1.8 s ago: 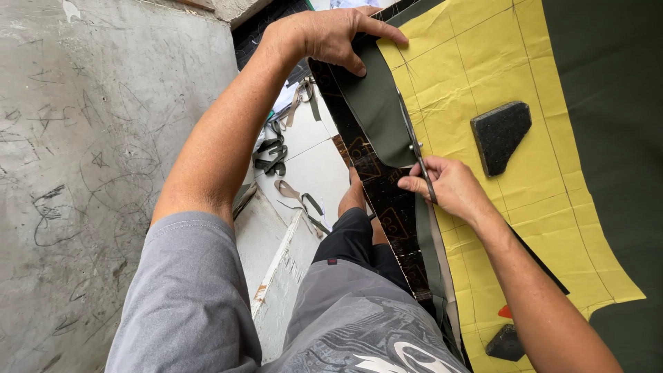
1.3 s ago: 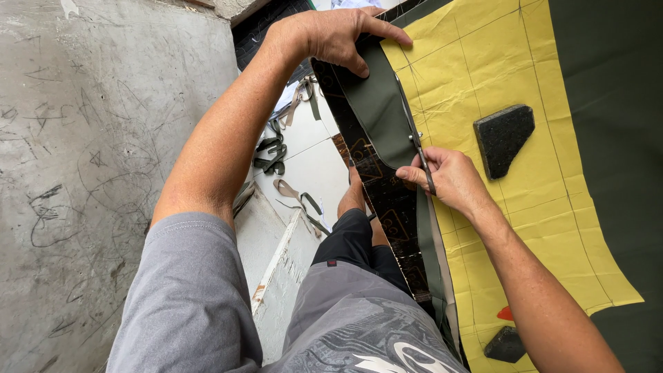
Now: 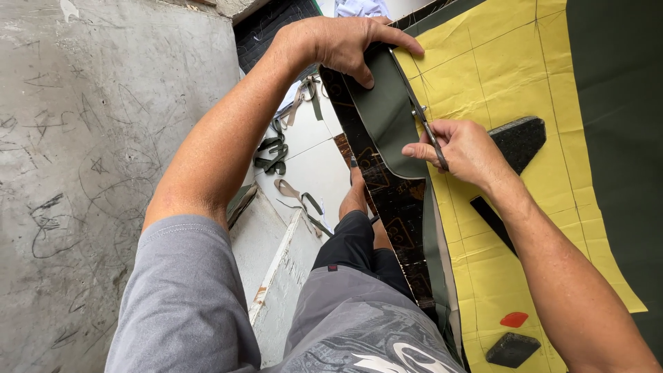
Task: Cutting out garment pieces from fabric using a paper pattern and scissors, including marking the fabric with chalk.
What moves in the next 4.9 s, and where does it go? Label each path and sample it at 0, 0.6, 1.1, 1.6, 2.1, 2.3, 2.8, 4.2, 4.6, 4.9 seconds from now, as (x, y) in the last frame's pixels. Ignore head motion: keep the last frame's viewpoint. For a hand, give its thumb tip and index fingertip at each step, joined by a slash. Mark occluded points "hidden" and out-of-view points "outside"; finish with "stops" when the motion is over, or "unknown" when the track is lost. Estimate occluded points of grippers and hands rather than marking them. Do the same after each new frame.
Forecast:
metal tailor's scissors: (421, 114) (417, 108) (488, 224) (464, 319) (395, 308) (379, 287) (389, 310) outside outside outside
small dark green fabric offcut: (385, 116) (385, 116) (396, 137) (387, 149) (387, 171) (368, 203) (326, 230) outside outside outside
left hand: (364, 85)/(421, 54) (366, 88)/(419, 11) (382, 123)/(419, 96) (379, 139)/(381, 135) (367, 185)/(368, 179) (352, 226)/(355, 218) (306, 252)/(307, 244) outside outside outside
right hand: (401, 150)/(435, 156) (396, 144)/(425, 154) (461, 253)/(462, 259) (441, 336)/(438, 326) (383, 322)/(374, 323) (373, 305)/(354, 293) (358, 329)/(359, 329) outside outside outside

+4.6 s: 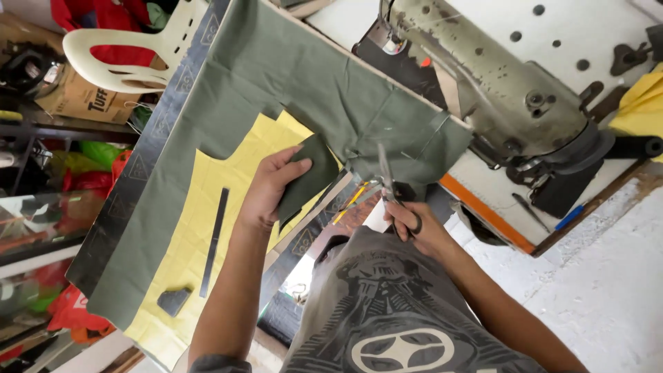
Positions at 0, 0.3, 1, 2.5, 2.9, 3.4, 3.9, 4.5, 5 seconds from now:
metal tailor's scissors: (390, 192) (427, 197) (380, 201) (316, 208) (301, 221) (295, 226) (285, 234) (277, 242) (266, 253)
small dark green fabric offcut: (309, 174) (338, 33) hidden hidden hidden hidden hidden hidden hidden
thin beige fabric strip: (261, 262) (261, 262) (261, 262) (271, 259) (275, 251) (280, 249) (279, 254) (282, 251) (275, 257)
left hand: (309, 164)/(317, 153) (333, 10)/outside (320, 212)/(305, 202) (288, 240)/(290, 238) (291, 240)/(290, 239) (292, 239)/(291, 237) (276, 267)/(279, 262) (272, 257)/(278, 253) (264, 262)/(273, 257)
right hand: (390, 203)/(386, 219) (416, 210)/(431, 240) (383, 227)/(389, 218) (330, 215)/(334, 209) (315, 227)/(315, 217) (309, 233)/(309, 221) (299, 242)/(300, 230) (292, 251)/(292, 238) (280, 261)/(282, 248)

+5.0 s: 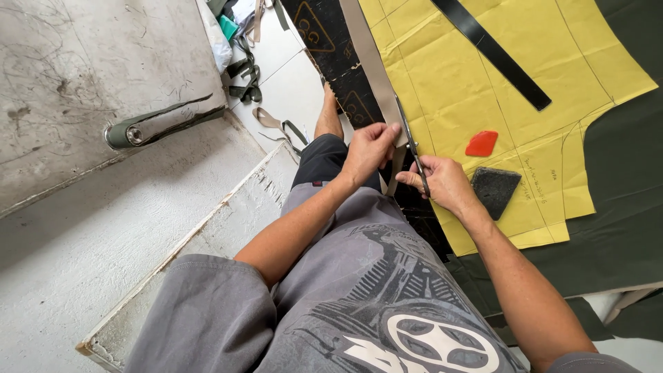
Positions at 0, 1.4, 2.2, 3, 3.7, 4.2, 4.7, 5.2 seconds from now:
metal tailor's scissors: (412, 146) (390, 85) (379, 65) (363, 19) outside outside outside outside
thin beige fabric strip: (398, 145) (379, 91) (361, 78) (356, 39) (310, 1) stops
left hand: (397, 125)/(398, 139) (369, 64)/(372, 73) (357, 36)/(359, 46) (349, 23)/(355, 30) outside outside outside outside
right hand: (396, 177)/(410, 178) (371, 121)/(389, 119) (362, 98)/(378, 104) (346, 57)/(367, 64) (336, 39)/(354, 44) (332, 19)/(354, 28) (322, 1)/(346, 8) (372, 20)/outside

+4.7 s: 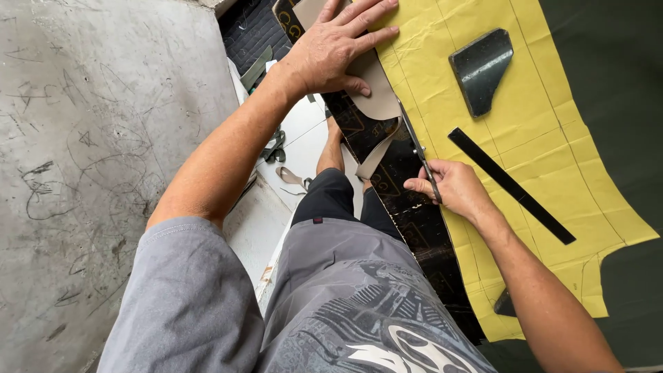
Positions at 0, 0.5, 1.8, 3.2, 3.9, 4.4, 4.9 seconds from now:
metal tailor's scissors: (420, 151) (444, 158) (420, 156) (420, 182) (410, 136) (401, 122) (399, 113)
curved beige fabric offcut: (371, 83) (371, 83) (371, 83) (338, 49) (359, 77) stops
left hand: (370, 100)/(397, 29) (367, 98)/(396, 29) (365, 103)/(393, 28) (383, 109)/(384, 105) (370, 79)/(387, 26) (366, 85)/(384, 23) (369, 4)/outside
right hand: (404, 184)/(422, 187) (442, 195)/(472, 184) (417, 189)/(411, 180) (410, 212)/(411, 206) (395, 173)/(407, 165) (383, 159)/(397, 151) (382, 149)/(396, 145)

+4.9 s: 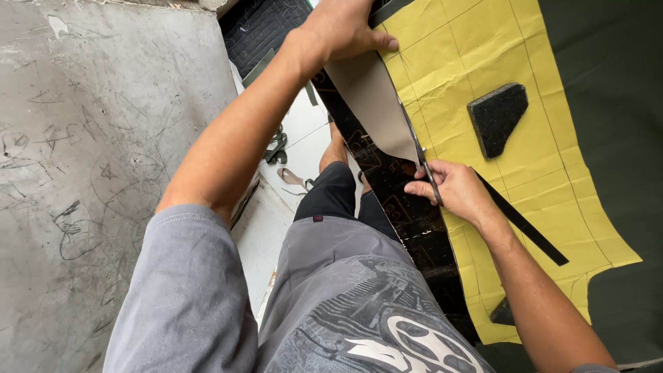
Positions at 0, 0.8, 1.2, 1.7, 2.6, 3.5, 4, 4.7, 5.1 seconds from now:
metal tailor's scissors: (421, 153) (410, 134) (411, 128) (401, 103) (419, 131) (423, 349) outside outside outside
curved beige fabric offcut: (373, 102) (373, 102) (373, 102) (370, 92) (355, 98) (461, 320) outside outside outside
left hand: (395, 48)/outside (388, 43)/(379, 21) (371, 43)/(356, 34) (349, 59)/(345, 41) (326, 67)/(326, 50) (453, 276)/(466, 262) outside (417, 366)/(420, 369) (471, 313)/(488, 316)
right hand: (405, 189)/(416, 182) (392, 168)/(433, 168) (390, 162)/(431, 163) (386, 144)/(418, 144) (401, 168)/(401, 172) (409, 354)/(405, 344) outside outside (452, 372)/(447, 366)

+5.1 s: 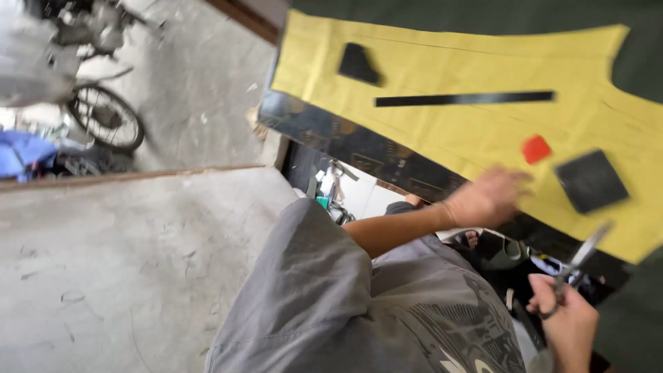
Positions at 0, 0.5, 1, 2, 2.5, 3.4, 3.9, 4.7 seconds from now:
metal tailor's scissors: (570, 271) (476, 203) (603, 215) outside outside outside outside outside
yellow paper trouser pattern: (477, 109) (477, 109) (477, 109) (451, 114) (465, 109) (453, 126) (450, 129) (462, 143)
left hand: (517, 207)/(532, 196) (290, 106)/(282, 104) (516, 136)/(530, 119) (644, 143)/outside outside/(654, 155) (661, 170)/(654, 155) (660, 173)/(653, 154) (658, 174)/(661, 150)
right hand: (536, 279)/(534, 279) (459, 225)/(469, 235) (570, 225)/(570, 233) outside outside outside outside outside

